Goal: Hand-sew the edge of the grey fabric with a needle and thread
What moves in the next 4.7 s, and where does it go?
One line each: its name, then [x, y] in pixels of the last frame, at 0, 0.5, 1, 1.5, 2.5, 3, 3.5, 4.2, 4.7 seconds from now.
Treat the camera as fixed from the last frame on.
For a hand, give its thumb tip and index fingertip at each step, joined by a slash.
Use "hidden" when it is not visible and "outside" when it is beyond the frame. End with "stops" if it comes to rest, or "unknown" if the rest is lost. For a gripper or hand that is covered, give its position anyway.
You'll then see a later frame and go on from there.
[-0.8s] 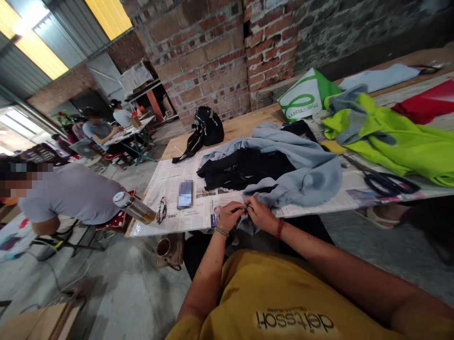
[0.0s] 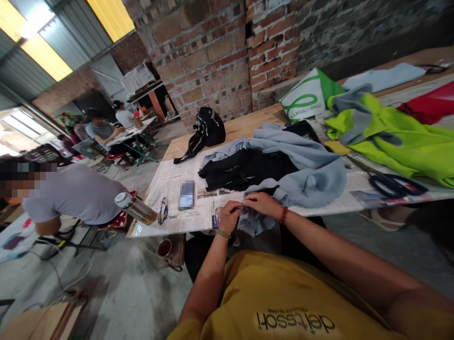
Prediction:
grey fabric: [304, 178] [303, 179] [304, 178] [303, 179] [306, 178] [309, 176] [315, 174] [316, 175] [306, 179]
sewing needle with thread: [242, 202] [242, 205] [240, 206] [244, 193] [253, 179] hidden hidden hidden hidden
left hand: [239, 209]/[243, 207] [240, 209]/[243, 206] [240, 209]/[240, 204] [241, 208]/[241, 206] [242, 207]/[241, 205] [241, 206]/[241, 205] [243, 206]/[243, 202] [242, 209]/[249, 209] [249, 211]/[253, 208]
right hand: [243, 201]/[244, 207] [245, 205]/[243, 207] [244, 206]/[242, 207] [246, 194]/[247, 196] [257, 178]/[255, 178] [274, 178]/[276, 180] [286, 177]/[286, 178] [284, 180]/[285, 182] [302, 200]/[297, 202]

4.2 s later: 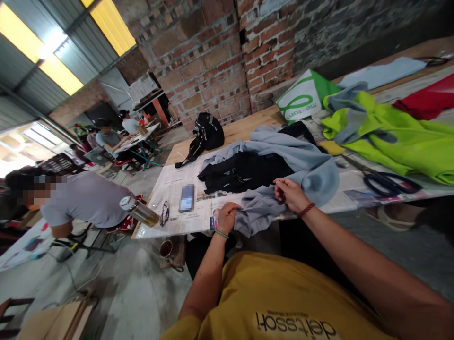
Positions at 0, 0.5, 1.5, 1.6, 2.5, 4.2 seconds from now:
grey fabric: [302, 176] [293, 180] [288, 187] [288, 186] [284, 173] [274, 176]
left hand: [235, 209]/[241, 209] [242, 211]/[247, 208] [240, 212]/[243, 210] [239, 213]/[244, 210] [202, 189]/[196, 180] [155, 218]/[138, 217]
right hand: [273, 181]/[275, 183] [287, 200]/[284, 202] unknown

